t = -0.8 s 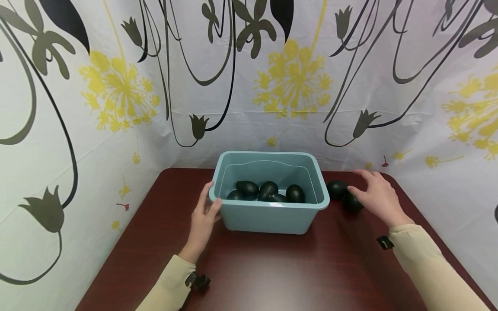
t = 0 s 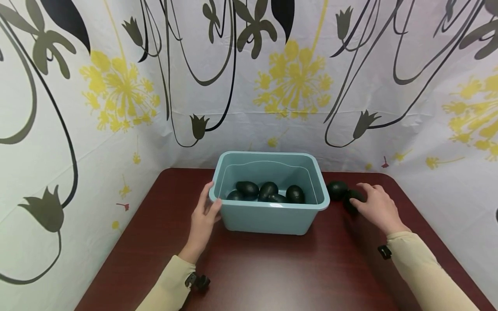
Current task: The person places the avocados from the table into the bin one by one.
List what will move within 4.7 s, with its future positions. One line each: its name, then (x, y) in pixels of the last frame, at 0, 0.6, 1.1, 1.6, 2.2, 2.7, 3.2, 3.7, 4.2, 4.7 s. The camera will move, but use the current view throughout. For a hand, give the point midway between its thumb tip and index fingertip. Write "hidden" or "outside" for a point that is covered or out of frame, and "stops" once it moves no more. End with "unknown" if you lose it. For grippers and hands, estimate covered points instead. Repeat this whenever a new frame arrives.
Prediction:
dark green avocado: (353, 200) (353, 199) (354, 199) (358, 199) (359, 200) (360, 199) (360, 199) (362, 199) (363, 194) (364, 192)
right hand: (357, 192) (355, 198) (357, 197) (361, 199) (362, 201) (363, 201) (364, 201) (365, 200) (366, 195) (367, 192)

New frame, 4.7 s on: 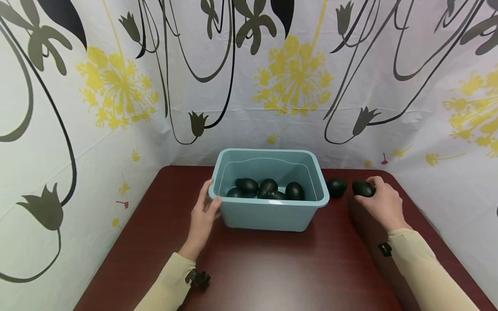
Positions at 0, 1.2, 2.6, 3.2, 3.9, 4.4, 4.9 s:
dark green avocado: (363, 189) (366, 179) (337, 175) (319, 179) (314, 179) (303, 196) hidden
right hand: (367, 189) (368, 179) (342, 174) (322, 179) (318, 180) (319, 178) (345, 163)

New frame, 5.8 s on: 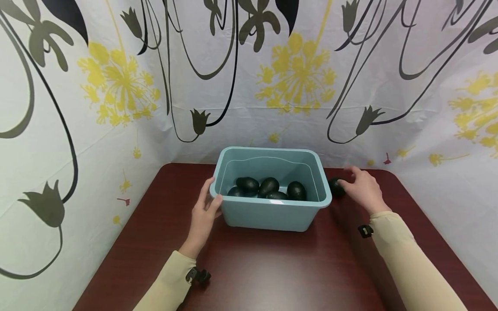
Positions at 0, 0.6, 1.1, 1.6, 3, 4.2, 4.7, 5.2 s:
dark green avocado: (338, 187) (337, 184) (336, 182) (337, 182) (341, 183) (337, 173) (337, 167) (340, 161)
right hand: (346, 174) (338, 180) (338, 180) (340, 180) (345, 182) (341, 173) (342, 167) (344, 161)

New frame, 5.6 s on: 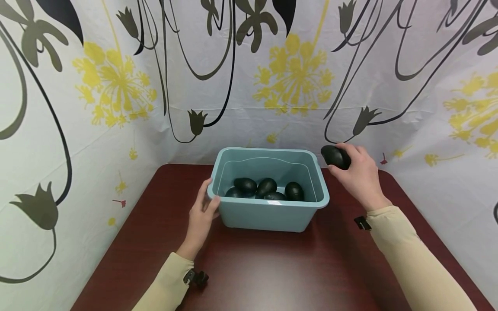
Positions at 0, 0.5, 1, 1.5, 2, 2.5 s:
dark green avocado: (335, 157) (330, 155) (318, 153) (301, 154) (282, 162) (276, 166)
right hand: (339, 155) (333, 153) (321, 152) (304, 154) (284, 163) (279, 167)

